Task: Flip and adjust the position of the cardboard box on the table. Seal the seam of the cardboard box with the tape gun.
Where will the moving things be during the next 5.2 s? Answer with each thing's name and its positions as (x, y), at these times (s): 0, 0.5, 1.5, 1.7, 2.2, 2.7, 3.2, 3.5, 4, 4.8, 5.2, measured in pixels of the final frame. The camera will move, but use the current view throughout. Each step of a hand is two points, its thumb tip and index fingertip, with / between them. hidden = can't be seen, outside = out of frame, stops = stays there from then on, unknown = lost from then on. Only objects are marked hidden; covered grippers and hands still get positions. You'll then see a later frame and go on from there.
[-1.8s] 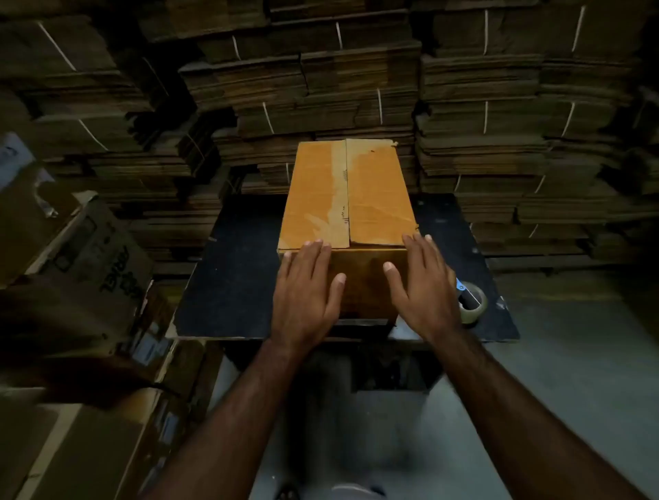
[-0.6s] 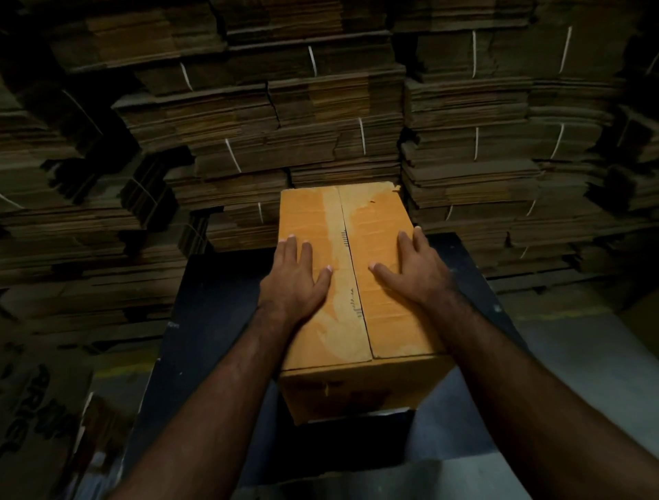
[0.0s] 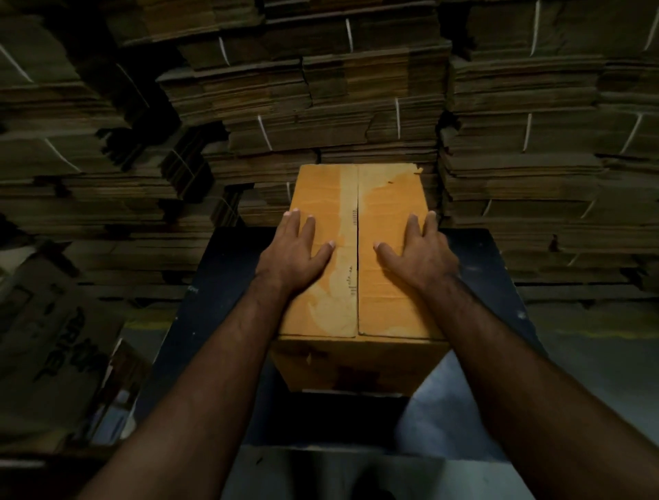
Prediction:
orange cardboard box: (357, 276) (345, 289) (324, 297) (327, 301) (329, 303) (337, 281) (335, 289) stops
blue tape gun: (502, 401) (502, 401) (502, 401) (502, 401) (502, 401) (502, 401) (502, 401) (509, 389) (524, 331) (311, 249) (249, 248)
left hand: (332, 239)/(309, 212) (316, 257)/(286, 250) (270, 271)/(272, 242) (275, 275)/(273, 244) (253, 266)/(230, 239) (264, 253)/(224, 227) (350, 287)/(330, 249) (371, 294)/(358, 261) (374, 296)/(358, 263) (237, 222)/(264, 250) (204, 232)/(219, 236)
right hand: (380, 244)/(418, 212) (368, 234)/(400, 219) (283, 273)/(304, 245) (293, 277)/(314, 248) (419, 272)/(454, 248) (425, 247)/(453, 224) (507, 325)/(517, 327) (479, 402)/(511, 388) (528, 337)/(525, 322) (302, 263)/(307, 218) (242, 268)/(246, 219)

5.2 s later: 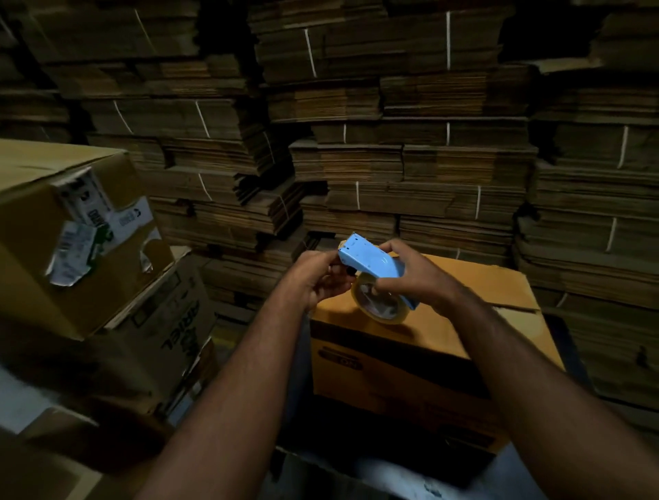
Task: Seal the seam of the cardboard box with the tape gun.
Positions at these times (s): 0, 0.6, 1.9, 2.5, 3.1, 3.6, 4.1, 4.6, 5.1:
blue tape gun: (377, 274) (392, 265) (416, 273) (385, 259) (376, 258) (372, 259) (371, 262) (370, 264) (392, 273)
left hand: (344, 257)/(353, 262) (364, 247)/(362, 251) (317, 254)/(315, 262) (313, 258)/(312, 264) (311, 264)/(312, 271) (321, 277)/(322, 285) (338, 280)/(329, 259) (335, 281)/(326, 272) (357, 295)/(342, 265)
right hand: (370, 287)/(376, 253) (384, 283)/(396, 243) (410, 284)/(401, 251) (384, 274)/(378, 245) (375, 271)/(376, 245) (372, 271)/(373, 246) (370, 274)/(371, 249) (369, 277)/(365, 248) (383, 281)/(381, 260)

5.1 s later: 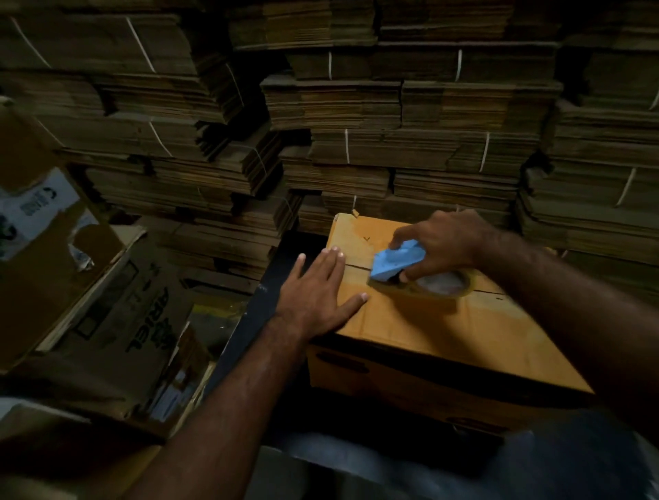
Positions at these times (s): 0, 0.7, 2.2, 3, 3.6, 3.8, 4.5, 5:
orange cardboard box: (438, 325) (438, 325) (438, 325) (438, 325) (415, 314) (399, 315) (407, 308) (407, 308)
blue tape gun: (410, 268) (407, 266) (452, 278) (504, 287) (484, 282) (467, 281) (533, 291) (516, 286)
left hand: (364, 292)/(341, 250) (379, 283)/(360, 247) (418, 298)/(399, 258) (441, 305)/(408, 261) (459, 312)/(413, 259) (446, 309)/(396, 259) (449, 308)/(416, 264) (491, 316)/(447, 265)
right hand: (397, 276)/(392, 245) (391, 264)/(387, 239) (433, 280)/(423, 250) (495, 297)/(469, 264) (477, 292)/(456, 259) (460, 290)/(438, 258) (525, 300)/(493, 267) (504, 295)/(481, 263)

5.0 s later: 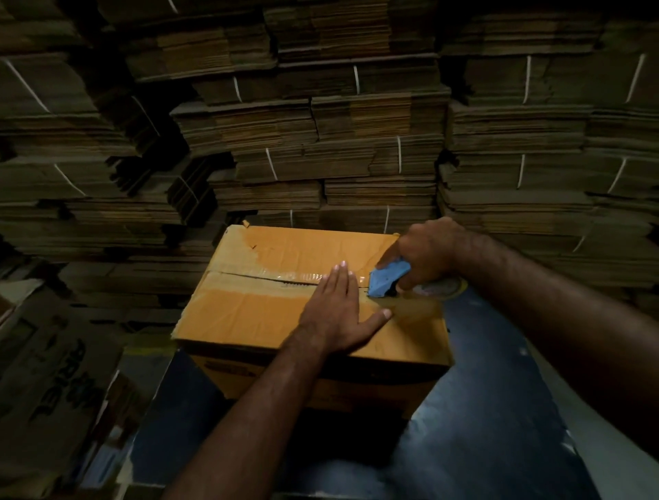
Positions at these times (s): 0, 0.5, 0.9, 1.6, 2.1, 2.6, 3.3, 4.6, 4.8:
blue tape gun: (404, 279) (422, 282) (442, 278) (469, 286) (500, 295) (513, 302) (501, 302) (510, 408) (502, 421)
left hand: (387, 311)/(350, 269) (393, 317)/(359, 272) (403, 317)/(373, 274) (450, 330)/(402, 273) (459, 325)/(431, 270) (455, 322)/(436, 273) (456, 324)/(442, 277) (462, 324)/(444, 275) (462, 325)/(445, 275)
right hand: (392, 290)/(374, 263) (411, 290)/(388, 264) (427, 289)/(401, 261) (450, 295)/(423, 264) (482, 302)/(459, 270) (501, 309)/(476, 273) (481, 306)/(457, 278) (483, 429)/(484, 388) (479, 446)/(475, 407)

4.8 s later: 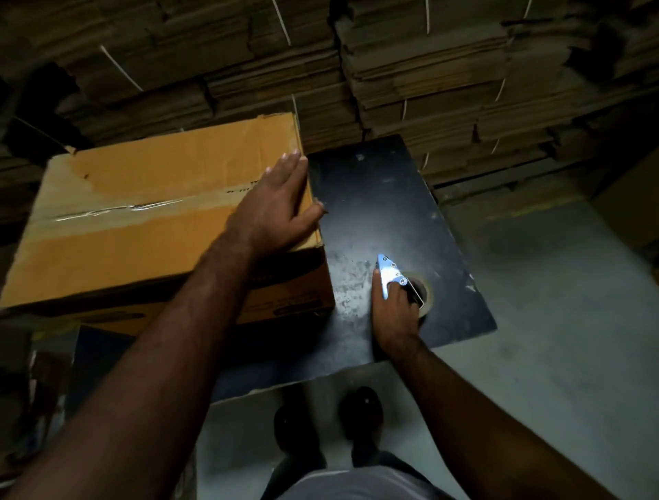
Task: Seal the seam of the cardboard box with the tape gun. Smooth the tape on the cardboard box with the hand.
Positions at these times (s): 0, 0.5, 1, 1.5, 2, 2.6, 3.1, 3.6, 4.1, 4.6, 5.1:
orange cardboard box: (175, 222) (175, 222) (175, 222) (175, 222) (175, 222) (175, 222) (175, 222) (175, 222) (175, 222) (175, 222) (171, 238)
blue tape gun: (402, 285) (382, 301) stops
left hand: (321, 203)/(302, 152) (299, 191)/(285, 154) (302, 190)/(290, 154) (304, 191)/(285, 154) (297, 190)/(278, 156) (298, 189)/(285, 155) (184, 202)/(170, 172) (15, 245)/(8, 226) (37, 235)/(45, 215) (45, 230)/(64, 228) (116, 262)/(98, 237)
right hand: (387, 312)/(383, 279) (315, 161)/(321, 136) (309, 138)/(298, 164) (298, 152)/(286, 165) (296, 121)/(296, 141) (293, 150)/(303, 148) (242, 148)/(246, 132) (21, 250)/(36, 218) (25, 246)/(42, 212) (31, 243)/(45, 208) (140, 164)/(167, 117)

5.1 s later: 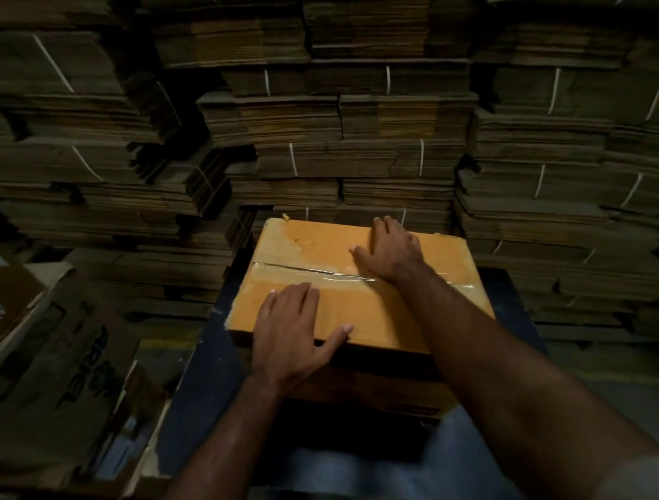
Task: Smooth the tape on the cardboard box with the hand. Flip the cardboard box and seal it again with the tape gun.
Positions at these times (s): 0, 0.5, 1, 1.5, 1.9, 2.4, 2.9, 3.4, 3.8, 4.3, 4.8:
orange cardboard box: (358, 311) (388, 303) (381, 310) (381, 337) (379, 330) stops
blue tape gun: (527, 436) (527, 436) (527, 436) (527, 436) (527, 436) (538, 430) (523, 411) (559, 389) (426, 435) (400, 444) (491, 428)
left hand: (346, 324)/(316, 294) (353, 301)/(306, 286) (351, 277)/(331, 254) (357, 364)/(340, 317) (372, 356)/(348, 315) (378, 351)/(353, 318) (378, 352)/(354, 320) (384, 328)/(366, 325) (377, 344)/(384, 366) (343, 361)/(345, 361) (425, 352)/(404, 343)
right hand: (353, 247)/(379, 218) (416, 253)/(441, 239) (426, 303)/(458, 286) (432, 368)/(459, 331) (437, 343)/(459, 310) (503, 432)/(533, 422) (526, 420)/(531, 391) (511, 393)/(539, 342) (395, 441)/(426, 375) (376, 451)/(398, 377) (469, 439)/(455, 370)

